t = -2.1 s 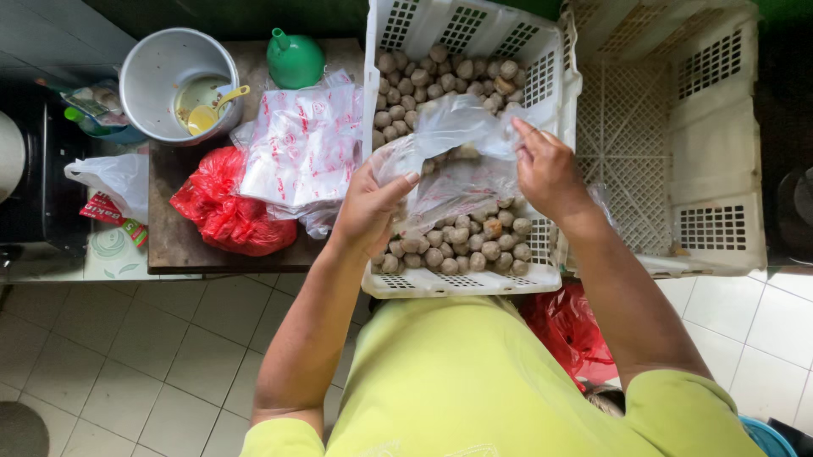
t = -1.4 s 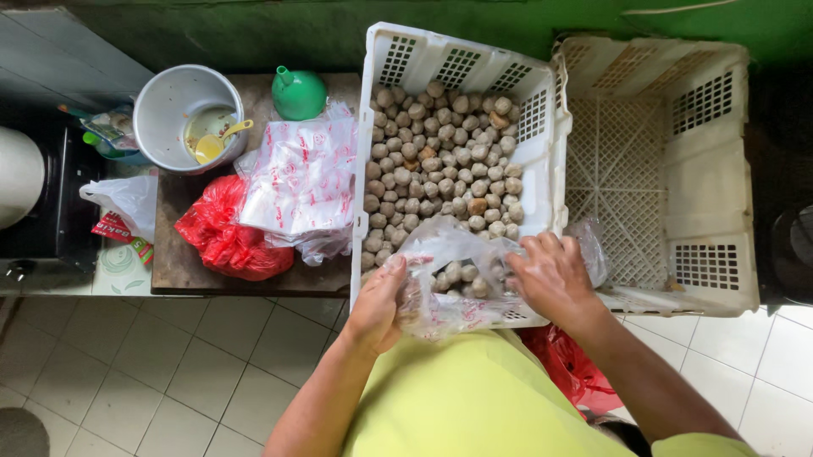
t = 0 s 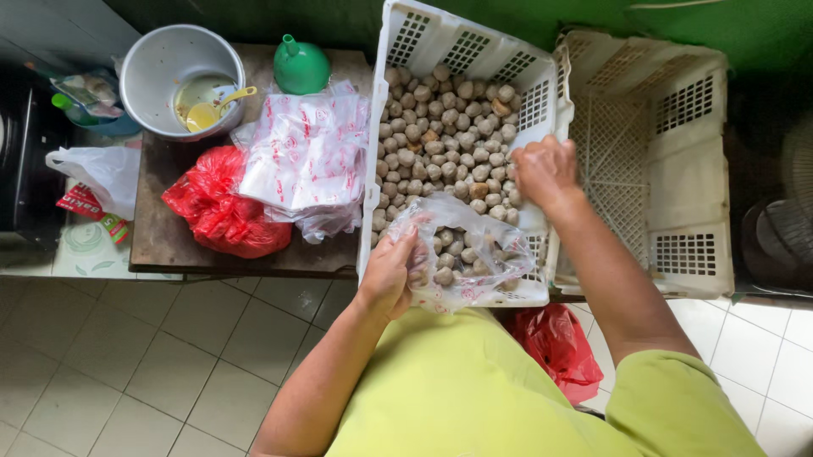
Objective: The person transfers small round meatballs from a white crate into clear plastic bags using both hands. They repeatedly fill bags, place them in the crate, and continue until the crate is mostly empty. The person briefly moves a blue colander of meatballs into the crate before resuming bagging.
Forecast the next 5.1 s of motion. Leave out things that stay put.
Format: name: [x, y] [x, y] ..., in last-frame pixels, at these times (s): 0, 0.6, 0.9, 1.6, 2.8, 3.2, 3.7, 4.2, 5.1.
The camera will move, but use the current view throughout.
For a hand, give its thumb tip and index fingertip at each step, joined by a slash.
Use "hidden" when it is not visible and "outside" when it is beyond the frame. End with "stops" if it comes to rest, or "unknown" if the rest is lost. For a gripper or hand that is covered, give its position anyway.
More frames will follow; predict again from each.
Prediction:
clear plastic bag of meatballs: [460, 254] [461, 254] [461, 252] [459, 254] [459, 253] [454, 255] [441, 255] [443, 257] [450, 256]
left hand: [413, 230]/[426, 223] [413, 226]/[431, 215] [408, 227]/[424, 220] [403, 234]/[418, 219] [405, 242]/[419, 228] [401, 242]/[417, 226] [406, 235]/[420, 222] [417, 245]/[429, 224] [411, 245]/[422, 225]
right hand: [511, 169]/[516, 159] [519, 181]/[520, 170] [505, 174]/[504, 168] [507, 151]/[507, 153] [468, 149]/[463, 133] [481, 243]/[476, 230] [395, 171]/[393, 150] [461, 245]/[463, 229] [468, 251]/[465, 235]

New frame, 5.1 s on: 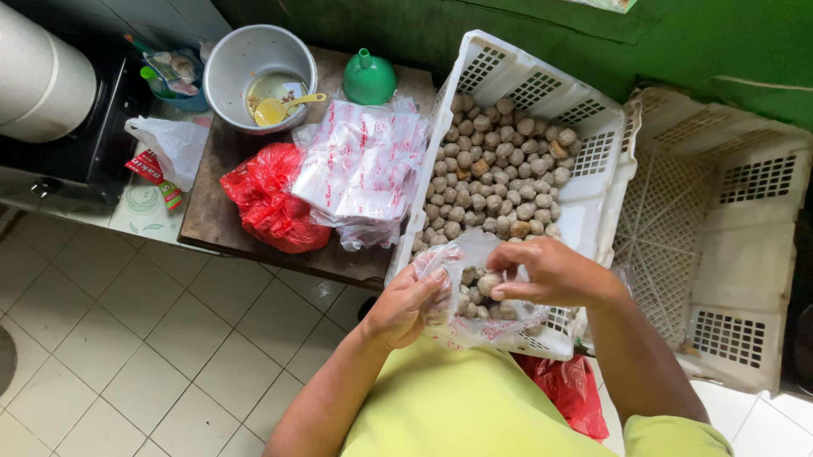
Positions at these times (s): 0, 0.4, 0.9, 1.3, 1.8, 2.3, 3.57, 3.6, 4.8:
left hand: [444, 274]/[458, 256] [442, 276]/[457, 259] [442, 269]/[453, 242] [440, 274]/[448, 241] [443, 288]/[445, 247] [434, 278]/[428, 271] [438, 273]/[424, 273] [437, 273]/[423, 273] [429, 333]/[475, 255]
right hand: [500, 291]/[499, 274] [459, 165]/[458, 142] [524, 225]/[534, 212] [499, 207]/[508, 195] [516, 233]/[523, 223] [499, 161]/[502, 143] [497, 198]/[501, 185] [495, 195]/[498, 179] [550, 283]/[515, 234]

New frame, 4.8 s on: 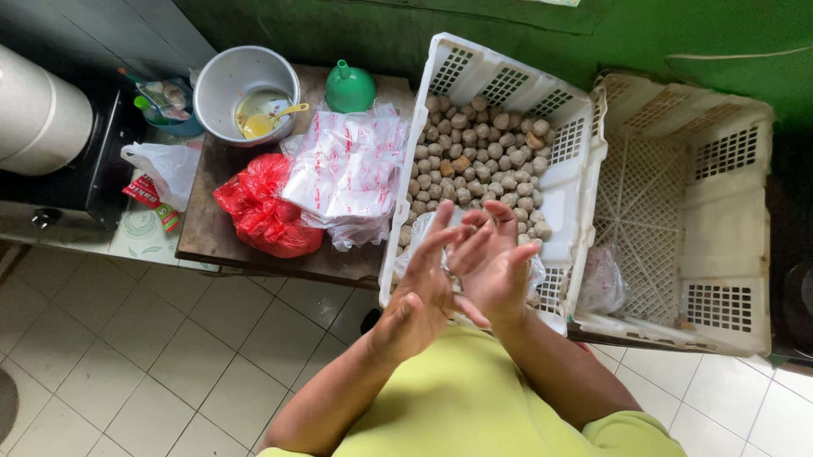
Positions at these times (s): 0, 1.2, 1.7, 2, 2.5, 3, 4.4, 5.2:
left hand: [413, 300]/[453, 229] [442, 275]/[478, 264] [402, 402]/[401, 408] [400, 406]/[403, 406] [367, 356]/[364, 348] [363, 382]/[364, 377] [428, 288]/[438, 277] [452, 312]/[451, 309]
right hand: [529, 253]/[494, 213] [490, 271]/[505, 249] [570, 221]/[563, 214] [578, 222]/[577, 220] [556, 212]/[562, 211] [529, 184]/[539, 176] [474, 294]/[476, 279] [507, 201]/[511, 192]

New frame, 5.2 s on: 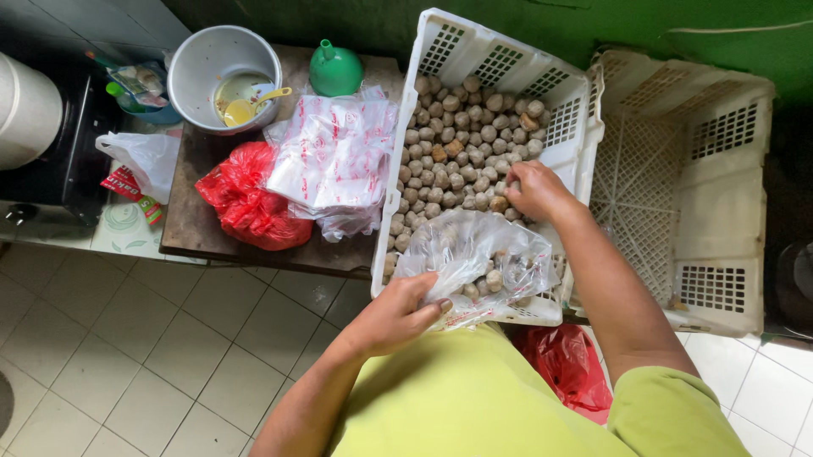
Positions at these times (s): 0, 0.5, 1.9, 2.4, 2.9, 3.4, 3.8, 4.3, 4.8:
clear plastic bag of meatballs: [473, 264] [475, 259] [477, 257] [472, 257] [476, 260] [464, 258] [471, 257] [464, 257] [460, 251]
left hand: [447, 303]/[445, 299] [426, 272]/[437, 259] [423, 278]/[422, 258] [419, 262]/[428, 252] [423, 266]/[420, 269] [424, 268]/[425, 260] [421, 285]/[425, 273] [428, 280]/[428, 255] [426, 291]/[433, 268]
right hand: [501, 186]/[505, 177] [499, 205]/[498, 205] [513, 168]/[506, 159] [509, 230]/[507, 215] [502, 170]/[494, 162] [476, 250]/[479, 242] [498, 179]/[485, 171] [523, 221]/[528, 209] [452, 178]/[432, 168]

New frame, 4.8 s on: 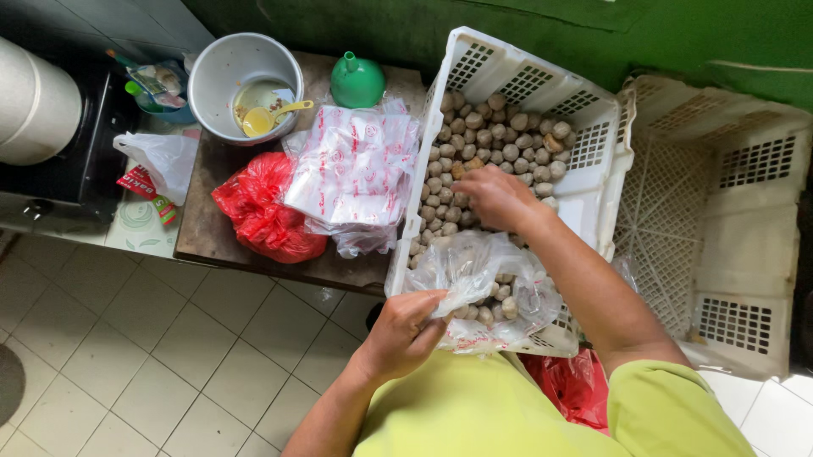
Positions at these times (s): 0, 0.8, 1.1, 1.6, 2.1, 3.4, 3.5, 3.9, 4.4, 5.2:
clear plastic bag of meatballs: [483, 289] [480, 289] [480, 293] [482, 292] [481, 289] [494, 242] [503, 219] [487, 201] [498, 207] [475, 238]
left hand: [442, 319]/[450, 295] [444, 314]/[455, 284] [446, 313]/[456, 288] [444, 314]/[453, 283] [448, 306]/[450, 281] [448, 180]/[464, 185] [443, 165]/[463, 168] [443, 173]/[459, 172] [448, 202]/[462, 196] [432, 231]/[448, 220]
right hand: [471, 197]/[451, 187] [492, 206]/[502, 191] [483, 207]/[495, 190] [509, 207]/[524, 194] [507, 201]/[509, 196] [596, 196]/[594, 182] [630, 174]/[633, 160] [557, 185]/[559, 171] [576, 226]/[588, 207] [728, 253]/[729, 253]

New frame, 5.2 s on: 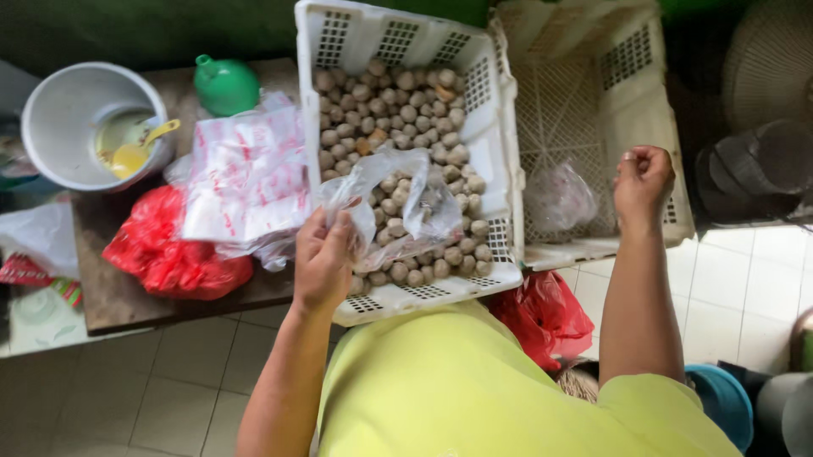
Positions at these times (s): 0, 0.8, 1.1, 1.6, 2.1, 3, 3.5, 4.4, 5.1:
clear plastic bag of meatballs: [391, 208] [392, 207] [398, 203] [388, 201] [423, 165] [395, 199] [382, 132] [366, 89] [352, 97]
crumpled clear plastic bag with red print: [560, 198] [523, 218] [474, 175] [316, 34] [135, 114] [421, 109] [436, 181] [441, 138] [438, 143]
left hand: [346, 215]/[360, 199] [345, 221]/[357, 205] [376, 219]/[385, 213] [405, 239]/[404, 220] [404, 252]/[408, 245] [372, 199]/[379, 185] [346, 30]/[359, 35] [317, 35]/[333, 34] [327, 58]/[342, 57]
right hand: [622, 147]/[623, 147] [492, 202]/[485, 197] [499, 200]/[498, 217] [324, 42]/[312, 50] [147, 139]/[150, 141] [436, 98]/[419, 96] [416, 205]/[422, 200] [416, 170]/[422, 166] [412, 174]/[426, 174]

